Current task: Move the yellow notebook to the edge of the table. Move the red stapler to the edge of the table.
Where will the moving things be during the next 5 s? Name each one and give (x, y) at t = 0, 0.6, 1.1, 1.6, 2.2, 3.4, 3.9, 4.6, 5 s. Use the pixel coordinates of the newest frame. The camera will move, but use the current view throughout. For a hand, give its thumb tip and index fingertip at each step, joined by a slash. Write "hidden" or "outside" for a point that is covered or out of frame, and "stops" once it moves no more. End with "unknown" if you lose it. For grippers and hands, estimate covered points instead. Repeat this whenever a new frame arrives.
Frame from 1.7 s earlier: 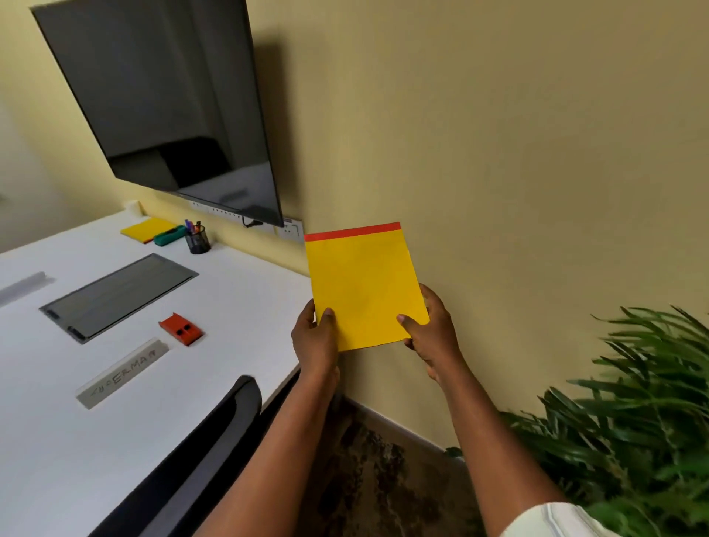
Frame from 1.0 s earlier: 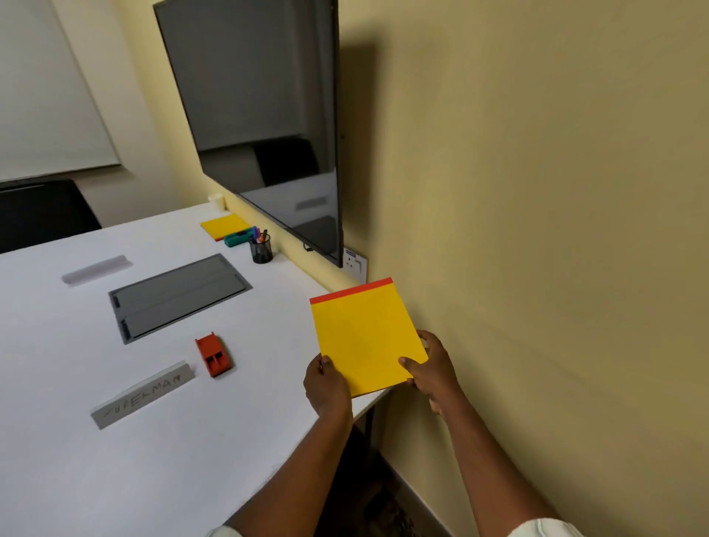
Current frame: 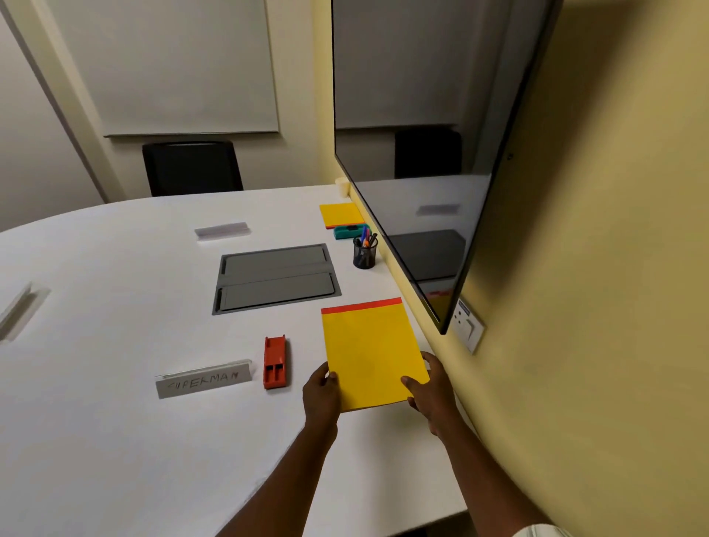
yellow notebook with red binding: (372, 353) (372, 333) (382, 326) (387, 328) (388, 326) stops
red stapler: (276, 362) (276, 362) (276, 362) (276, 362) (276, 362) (276, 362) (276, 362) (273, 357) (296, 329)
left hand: (330, 375)/(330, 362) (337, 355)/(337, 339) (354, 346)/(352, 334) (364, 344)/(360, 335) (368, 351)/(366, 344) (316, 334)/(308, 337) (266, 362)/(269, 365) (261, 377)/(262, 374) (274, 342)/(274, 336)
right hand: (402, 380)/(418, 353) (398, 351)/(409, 332) (408, 341)/(419, 330) (415, 345)/(429, 342) (418, 347)/(429, 344) (342, 341)/(354, 332) (288, 354)/(303, 346) (261, 358)/(288, 341) (288, 329)/(307, 315)

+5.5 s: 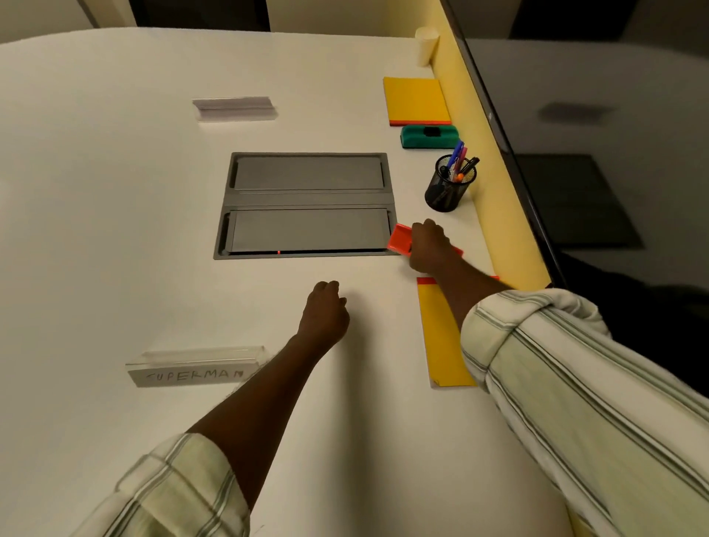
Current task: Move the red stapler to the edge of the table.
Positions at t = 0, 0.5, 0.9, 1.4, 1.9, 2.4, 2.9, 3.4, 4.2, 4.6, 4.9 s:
red stapler: (421, 244) (450, 247) (462, 249) (465, 247) (464, 251) (464, 251) (464, 251) hidden hidden hidden hidden
left hand: (338, 298)/(333, 285) (330, 299)/(326, 286) (337, 292)/(334, 278) (336, 295)/(331, 278) (331, 309)/(325, 283) (264, 364)/(244, 319) outside unknown
right hand: (413, 258)/(418, 233) (439, 264)/(440, 231) (442, 267)/(449, 236) (437, 261)/(442, 219) (407, 271)/(414, 239) (336, 310)/(342, 280) (105, 457)/(144, 403) unknown

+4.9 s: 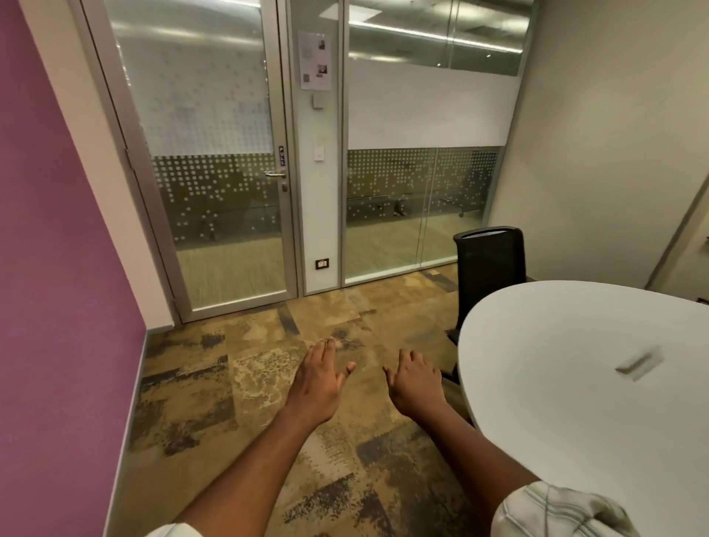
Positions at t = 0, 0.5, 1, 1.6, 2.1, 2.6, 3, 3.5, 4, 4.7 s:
left hand: (348, 361)/(328, 336) (315, 339)/(302, 325) (327, 305)/(317, 296) (354, 237)/(355, 234) (385, 201)/(388, 194) (422, 185)/(428, 180) (452, 183)/(460, 179) (494, 189)/(502, 185) (549, 192)/(560, 190) (637, 198)/(654, 198)
right hand: (382, 364)/(397, 357) (330, 337)/(344, 331) (344, 303)/(357, 298) (362, 241)/(375, 238) (386, 202)/(397, 195) (421, 189)/(431, 183) (453, 188)/(464, 183) (496, 192)/(509, 190) (551, 199)/(566, 194) (640, 204)/(660, 204)

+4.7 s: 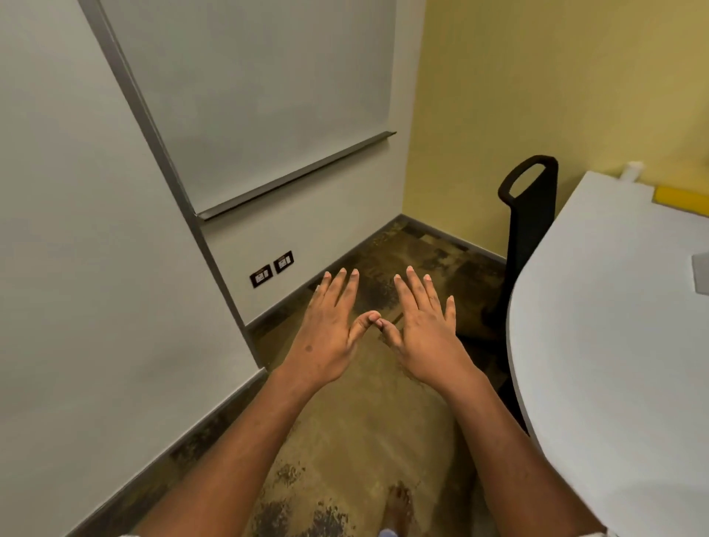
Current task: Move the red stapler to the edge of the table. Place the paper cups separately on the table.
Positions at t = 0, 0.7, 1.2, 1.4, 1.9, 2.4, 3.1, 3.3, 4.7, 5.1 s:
white paper cup: hidden hidden hidden hidden hidden hidden (609, 116) (609, 116) (636, 169) (637, 173)
left hand: (374, 315)/(355, 270) (388, 177)/(377, 162) (377, 135)/(375, 130) (385, 134)/(385, 129) (428, 103)/(428, 106) (471, 82)/(478, 88) (548, 86)/(556, 91) (571, 90)/(579, 95) (634, 159)/(634, 167) (633, 165)/(637, 169)
right hand: (377, 317)/(399, 273) (388, 184)/(400, 161) (386, 148)/(404, 135) (395, 138)/(414, 127) (434, 110)/(450, 104) (481, 88)/(497, 87) (562, 86)/(580, 88) (585, 90)/(605, 92) (650, 161)/(656, 172) (646, 167)/(649, 173)

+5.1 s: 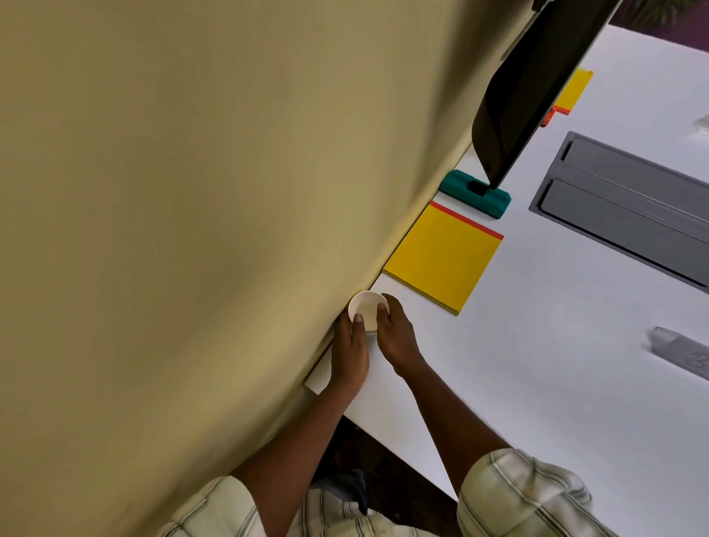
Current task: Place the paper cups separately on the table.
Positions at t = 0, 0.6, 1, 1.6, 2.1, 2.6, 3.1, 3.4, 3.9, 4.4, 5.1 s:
white paper cup: (368, 310) (391, 310) (433, 364) outside outside hidden hidden hidden hidden hidden hidden
stack of white paper cups: (369, 319) (391, 323) (433, 388) outside outside hidden hidden hidden hidden hidden hidden
left hand: (359, 319)/(354, 304) (393, 326)/(378, 296) (424, 390)/(413, 344) outside/(472, 514) outside unknown
right hand: (384, 304)/(382, 294) (409, 310)/(408, 294) (456, 374)/(456, 340) outside/(539, 490) unknown

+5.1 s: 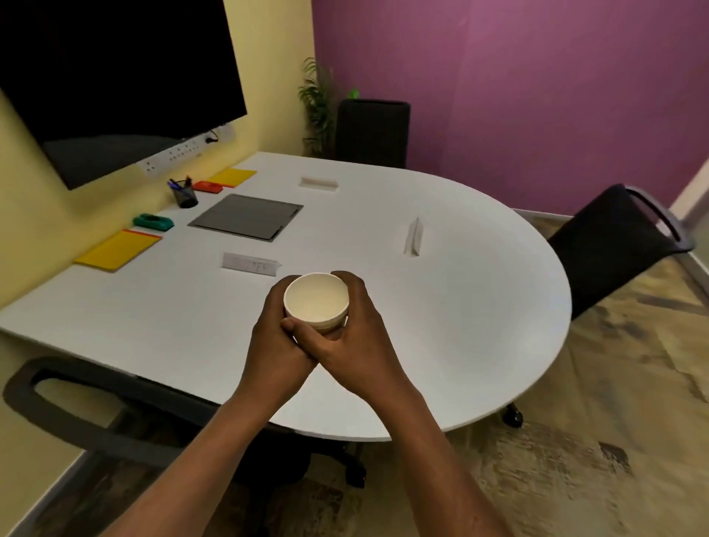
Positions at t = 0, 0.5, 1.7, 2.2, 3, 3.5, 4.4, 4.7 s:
white paper cup: (317, 299) (295, 250) (310, 231) (291, 229) (286, 259) stops
stack of white paper cups: (318, 317) (296, 260) (312, 239) (279, 256) (263, 256) (265, 256) (325, 244) (354, 249)
left hand: (342, 328)/(313, 280) (313, 268)/(289, 233) (326, 245)/(304, 229) (299, 258)/(270, 249) (280, 259)/(252, 249) (283, 259)/(255, 250) (345, 252)/(315, 233) (377, 261)/(350, 236)
right hand: (282, 325)/(322, 275) (269, 260)/(298, 232) (302, 227)/(312, 215) (279, 232)/(295, 224) (278, 265)/(291, 253) (279, 271)/(299, 246) (342, 247)/(345, 249) (375, 226)/(367, 239)

